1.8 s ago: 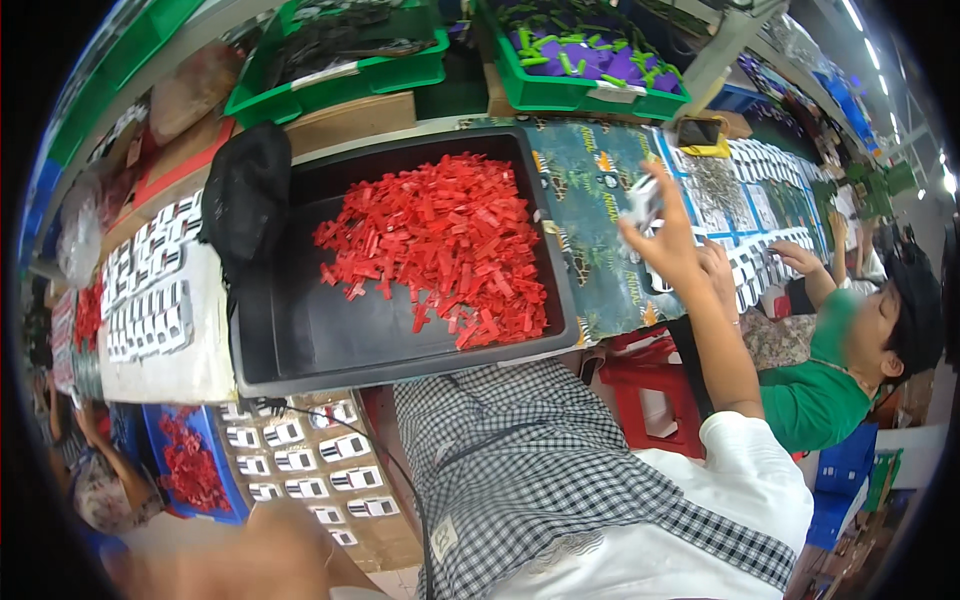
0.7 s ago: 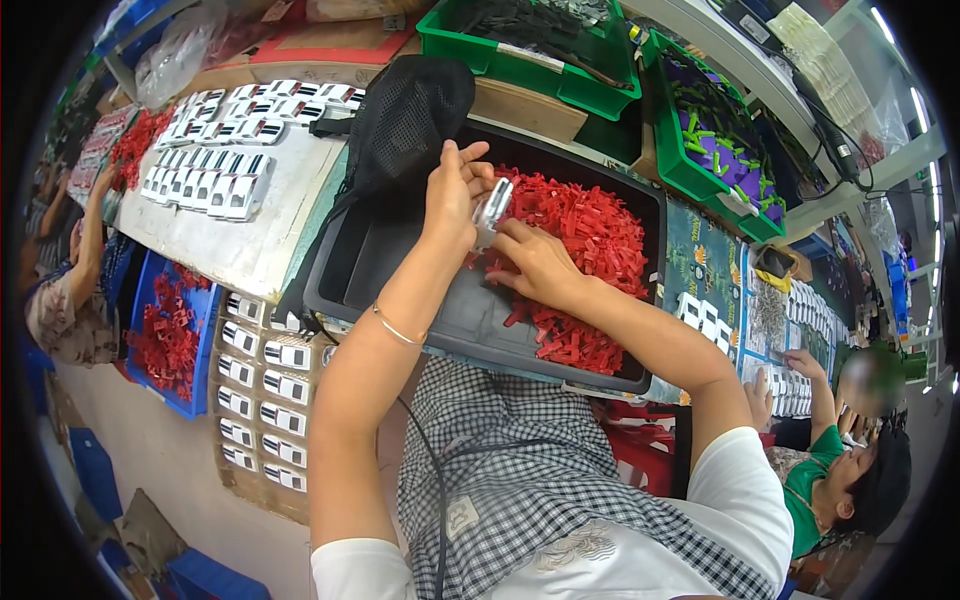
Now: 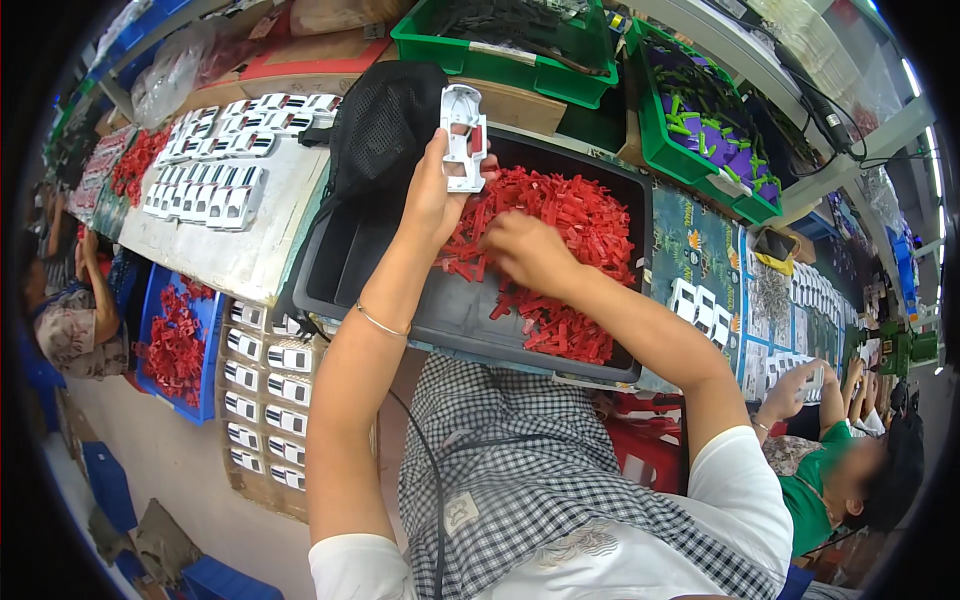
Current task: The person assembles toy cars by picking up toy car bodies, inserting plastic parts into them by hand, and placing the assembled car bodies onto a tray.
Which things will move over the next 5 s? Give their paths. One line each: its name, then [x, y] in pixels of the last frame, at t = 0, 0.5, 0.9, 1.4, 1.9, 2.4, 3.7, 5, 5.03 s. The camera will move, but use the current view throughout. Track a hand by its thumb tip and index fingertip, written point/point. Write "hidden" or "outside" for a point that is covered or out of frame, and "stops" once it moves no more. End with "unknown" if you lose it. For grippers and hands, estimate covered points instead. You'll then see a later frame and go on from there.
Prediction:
white toy car body: [462, 138] [477, 157] [494, 175] [503, 179] [502, 188] [508, 190] [505, 194] [256, 188] [257, 187]
small red plastic insert: hidden [500, 194] [496, 173] [503, 164] [503, 174] hidden hidden hidden hidden
left hand: [444, 131]/[477, 133] [453, 138]/[491, 133] [476, 150]/[507, 151] [502, 161]/[517, 162] [500, 168]/[505, 166] [508, 178]/[503, 176] [506, 183]/[502, 177] [283, 205]/[268, 180] [283, 204]/[269, 180]
right hand: [497, 255]/[488, 247] [512, 205]/[510, 195] [510, 186]/[507, 178] [512, 178]/[519, 166] [513, 175]/[521, 133] [512, 174]/[515, 146] [507, 180]/[513, 151] [484, 289]/[471, 283] [486, 286]/[473, 281]

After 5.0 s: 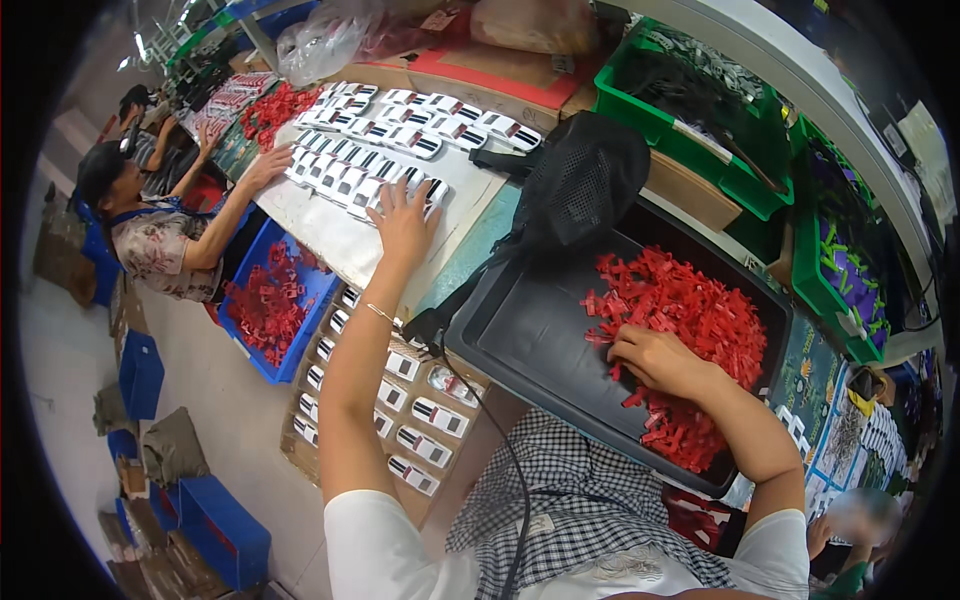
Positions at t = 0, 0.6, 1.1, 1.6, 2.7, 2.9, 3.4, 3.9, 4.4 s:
white toy car body: [427, 198] hidden hidden hidden [387, 187] stops
white toy car body: hidden hidden [761, 437] [797, 386] [669, 275] stops
left hand: [436, 211]/[428, 183] [464, 141]/[463, 111] [759, 441]/[775, 445] [798, 406]/[805, 382] [661, 237]/[679, 245] [666, 238]/[682, 249] [662, 239]/[679, 247] [668, 240]/[684, 248] [675, 261]/[685, 255]
right hand: [626, 366]/[616, 358] [609, 388]/[605, 373] [591, 381]/[583, 372] [567, 373]/[558, 367] [678, 280]/[682, 273] [675, 282]/[677, 276] [674, 279]/[677, 273] [681, 273]/[686, 261] [691, 269]/[705, 224]

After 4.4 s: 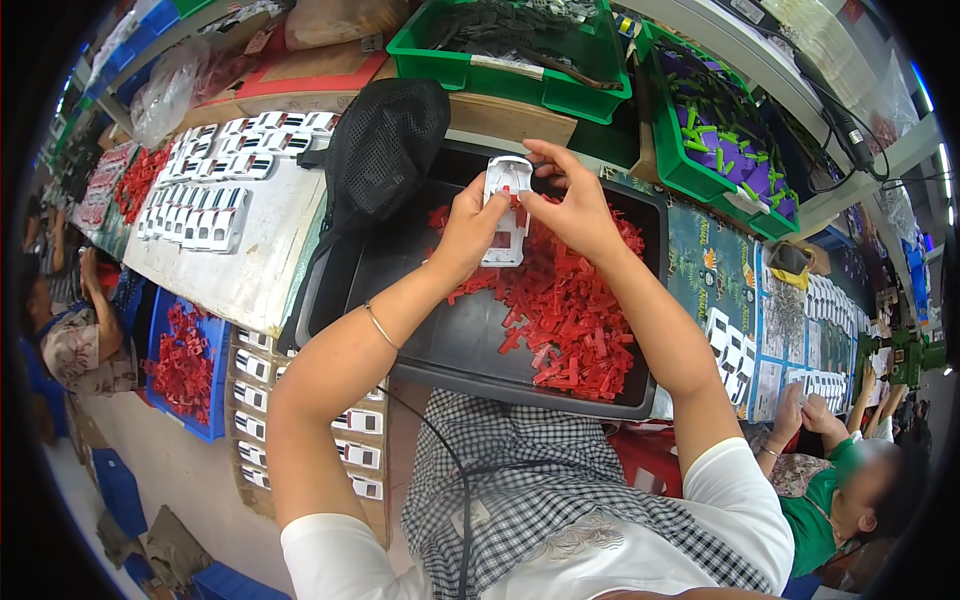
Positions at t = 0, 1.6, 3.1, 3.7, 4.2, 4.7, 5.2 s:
white toy car body: [506, 211] [464, 165] hidden [245, 216] stops
white toy car body: [717, 331] hidden [683, 327] [723, 260] [463, 169] [509, 197] [506, 201]
small red plastic insert: hidden hidden hidden hidden [495, 224] [502, 189] [499, 192]
left hand: [509, 192]/[520, 184] [468, 181]/[460, 150] [651, 332]/[687, 328] [694, 276]/[716, 239] [428, 146]/[469, 144] [484, 173]/[516, 160] [480, 175]/[510, 167]
right hand: [526, 195]/[529, 145] [528, 187]/[537, 145] [444, 346]/[434, 340] [454, 349]/[442, 342] [512, 233]/[508, 225] [522, 201]/[523, 193] [517, 206]/[519, 197]

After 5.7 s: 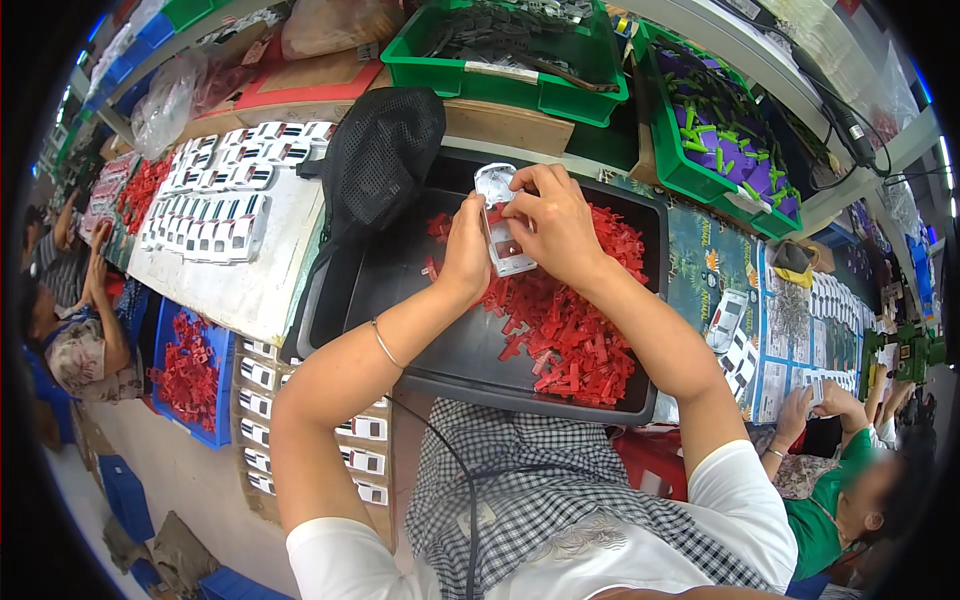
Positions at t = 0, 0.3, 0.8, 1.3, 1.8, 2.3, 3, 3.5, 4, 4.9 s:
white toy car body: [504, 219] [503, 215] [503, 213] [504, 216] [505, 220] [496, 213] [279, 230] hidden hidden [233, 226]
white toy car body: [727, 318] [727, 318] [727, 318] [727, 318] [727, 318] [727, 318] hidden hidden [746, 319] [468, 153]
small red plastic insert: [497, 213] [497, 211] [505, 191] [507, 197] [509, 202] hidden hidden hidden hidden hidden
left hand: [479, 192]/[507, 185] [475, 193]/[504, 182] [491, 189]/[511, 181] [507, 196]/[511, 193] [509, 206]/[513, 202] [500, 202]/[499, 192] [296, 240]/[276, 216] [233, 196]/[207, 182] [710, 306]/[753, 312] [470, 122]/[489, 123]
right hand: [517, 221]/[516, 215] [517, 221]/[513, 214] [516, 205]/[520, 192] [521, 200]/[525, 159] [516, 204]/[523, 173] [510, 197]/[516, 172] [516, 224]/[509, 204] [477, 310]/[461, 287] [451, 346]/[435, 345] [481, 295]/[475, 286]

